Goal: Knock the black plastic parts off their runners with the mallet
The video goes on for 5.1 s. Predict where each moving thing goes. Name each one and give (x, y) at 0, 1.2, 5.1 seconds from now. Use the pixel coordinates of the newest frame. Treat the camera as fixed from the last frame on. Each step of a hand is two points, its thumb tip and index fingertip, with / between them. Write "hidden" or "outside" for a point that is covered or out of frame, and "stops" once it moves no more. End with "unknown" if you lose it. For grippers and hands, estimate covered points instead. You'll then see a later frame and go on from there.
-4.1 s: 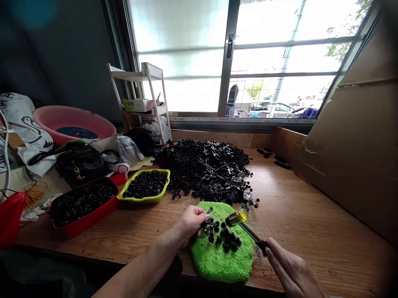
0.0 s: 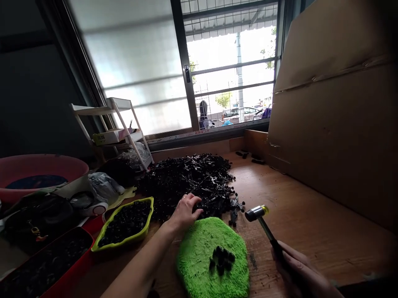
black plastic runner with parts: (199, 206) (166, 241) (180, 259)
left hand: (199, 210)/(201, 206) (208, 258)/(220, 251) (187, 254)/(186, 250)
right hand: (285, 252)/(274, 256) (284, 254)/(278, 263) unknown

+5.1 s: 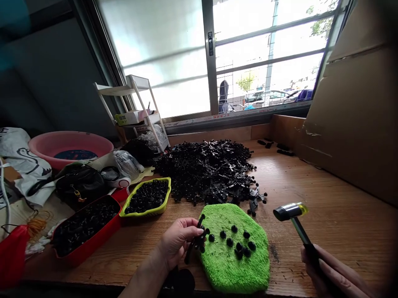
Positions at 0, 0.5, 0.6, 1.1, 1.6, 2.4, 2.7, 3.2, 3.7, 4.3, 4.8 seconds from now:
small mallet with yellow and black head: hidden hidden hidden (228, 228) (226, 238) (266, 223) (257, 225) (252, 222) (240, 229) hidden hidden
black plastic runner with parts: (199, 236) (200, 239) (200, 239) (200, 239) (200, 243) (215, 223) (215, 224) (215, 224) (214, 225) (206, 225) (218, 229)
left hand: (205, 232)/(203, 229) (207, 234)/(204, 232) (207, 234)/(203, 231) (205, 234)/(201, 231) (205, 234)/(200, 230) (220, 216)/(217, 216) (221, 216)/(215, 215) (219, 216)/(216, 216) (222, 216)/(213, 215) (213, 214)/(212, 219) (224, 221)/(227, 224)

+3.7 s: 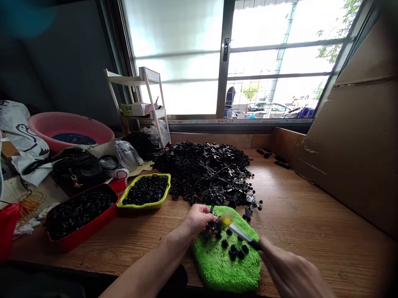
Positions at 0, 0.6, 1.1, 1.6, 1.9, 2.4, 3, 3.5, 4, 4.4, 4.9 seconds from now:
small mallet with yellow and black head: (238, 232) hidden hidden (260, 232) (267, 223) (249, 233) (269, 219) (257, 227) (252, 229) (250, 232) (278, 224)
black plastic runner with parts: (213, 225) (205, 224) (215, 229) (217, 231) (218, 232) (216, 233) (217, 228) (219, 231) (218, 230) (219, 234) (212, 216)
left hand: (220, 218)/(212, 216) (213, 214)/(210, 220) (222, 223)/(223, 226) (227, 225)/(226, 227) (226, 225)/(226, 227) (224, 224)/(225, 228) (224, 221)/(226, 223) (225, 223)/(225, 225) (224, 224)/(225, 225) (225, 224)/(225, 226) (213, 214)/(215, 213)

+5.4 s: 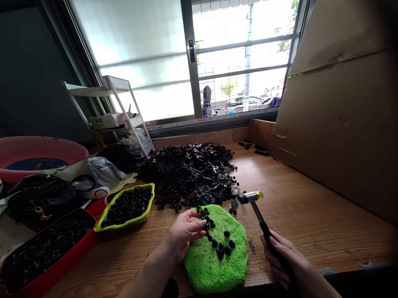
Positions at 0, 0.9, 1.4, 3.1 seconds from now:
small mallet with yellow and black head: (258, 214) (254, 216) (231, 240) (295, 216)
left hand: (209, 220)/(203, 216) (210, 222)/(204, 218) (212, 223)/(202, 219) (178, 272)/(175, 279)
right hand: (271, 236)/(266, 248) (267, 238)/(260, 249) (262, 256)/(259, 261) (302, 236)/(296, 244)

